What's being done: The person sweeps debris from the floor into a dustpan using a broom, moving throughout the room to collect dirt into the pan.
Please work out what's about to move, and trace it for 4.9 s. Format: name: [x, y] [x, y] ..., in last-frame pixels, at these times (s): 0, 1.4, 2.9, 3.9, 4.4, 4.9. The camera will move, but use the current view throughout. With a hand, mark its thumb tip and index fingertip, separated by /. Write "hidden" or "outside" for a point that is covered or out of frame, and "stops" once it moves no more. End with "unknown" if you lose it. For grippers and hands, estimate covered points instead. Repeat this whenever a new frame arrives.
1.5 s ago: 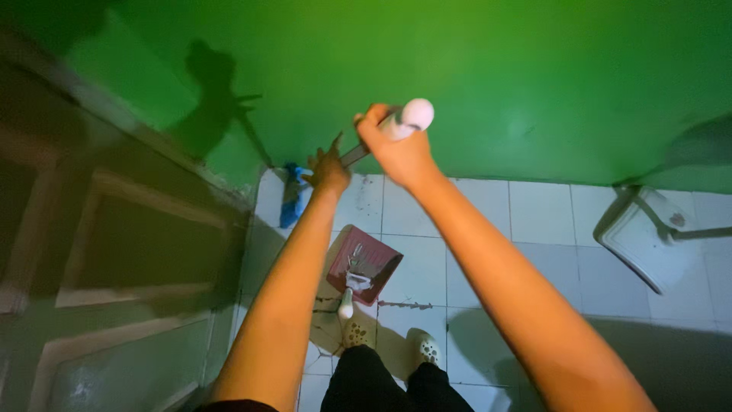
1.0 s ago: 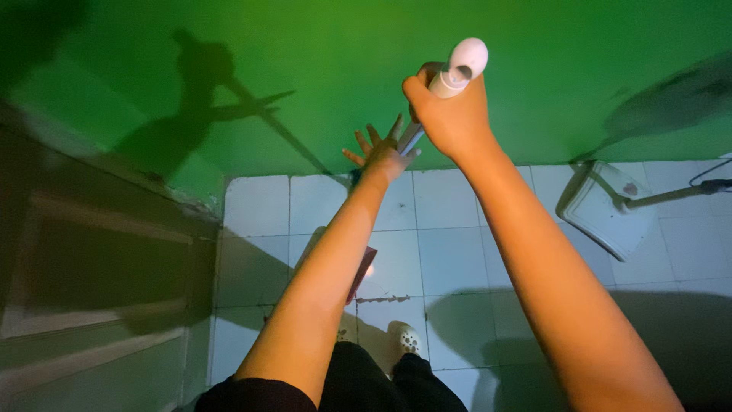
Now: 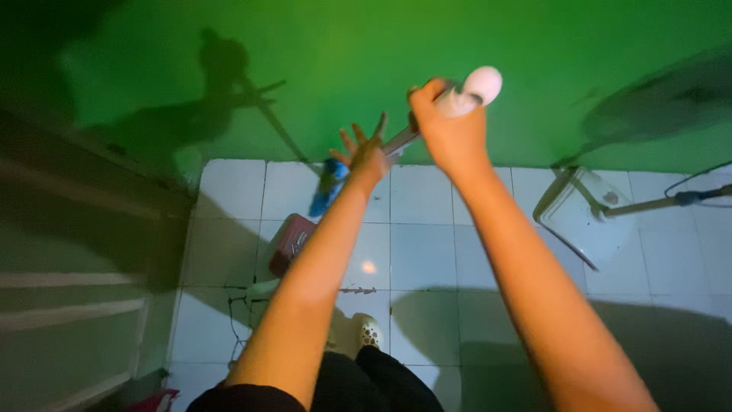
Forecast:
broom with blue head and pink handle: [395, 144] [391, 173] [323, 202] [379, 244] [362, 205] [370, 218]
left hand: [398, 159]/[382, 113] [411, 182]/[408, 140] [340, 187]/[315, 146] [382, 267]/[361, 196] [290, 267]/[250, 229] [289, 284]/[259, 269]
right hand: [413, 90]/[418, 109] [383, 129]/[385, 130] [303, 220]/[314, 220] [367, 211]/[363, 204] [375, 205]/[381, 208] [377, 217]/[382, 222]

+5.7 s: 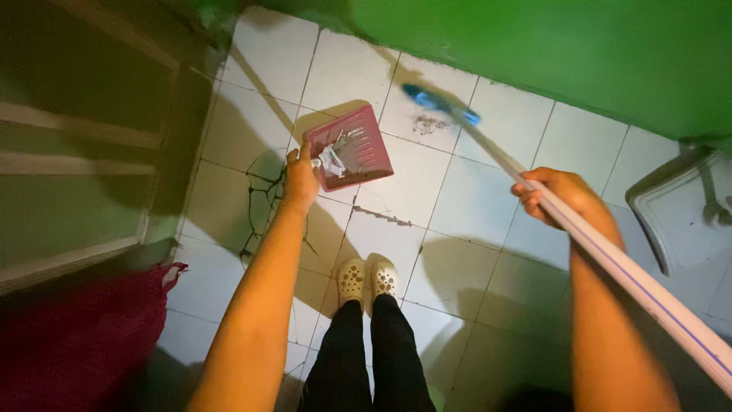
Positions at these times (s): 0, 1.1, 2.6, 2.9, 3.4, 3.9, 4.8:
broom with blue head and pink handle: [511, 169] [419, 174] [447, 134] [436, 133] [315, 186] [386, 140] [288, 169]
red dustpan with white handle: [348, 149] [349, 145] [326, 148] [283, 159] [280, 162] [278, 166] [255, 172]
left hand: [315, 167]/[307, 140] [364, 140]/[328, 104] [267, 163]/[253, 136] [256, 181]/[230, 147] [279, 154]/[240, 122] [220, 198]/[206, 175] [217, 200]/[215, 179]
right hand: [531, 174]/[522, 180] [434, 179]/[426, 187] [460, 94]/[459, 161] [447, 93]/[445, 148] [316, 144]/[324, 197] [389, 97]/[395, 156] [285, 132]/[309, 187]

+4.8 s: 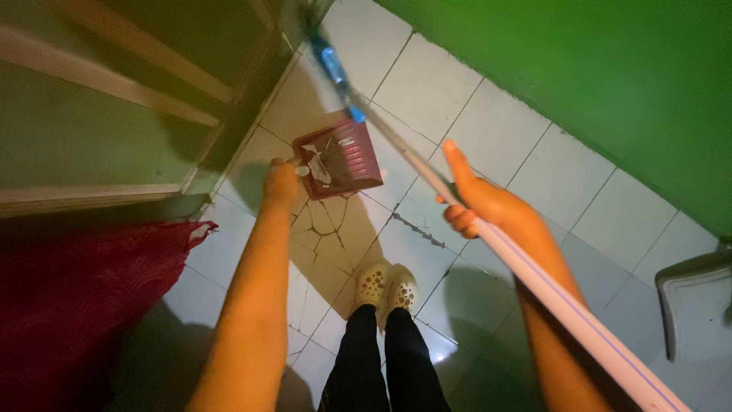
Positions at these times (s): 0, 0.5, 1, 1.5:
broom with blue head and pink handle: [432, 179] [446, 174] [397, 186] [557, 194]
red dustpan with white handle: [337, 159] [321, 161] [320, 166] [383, 163]
left hand: [296, 176]/[298, 155] [279, 187]/[272, 156] [286, 190]/[266, 175] [345, 172]/[313, 139]
right hand: [451, 144]/[442, 202] [453, 147]/[450, 191] [410, 155]/[409, 210] [612, 162]/[562, 225]

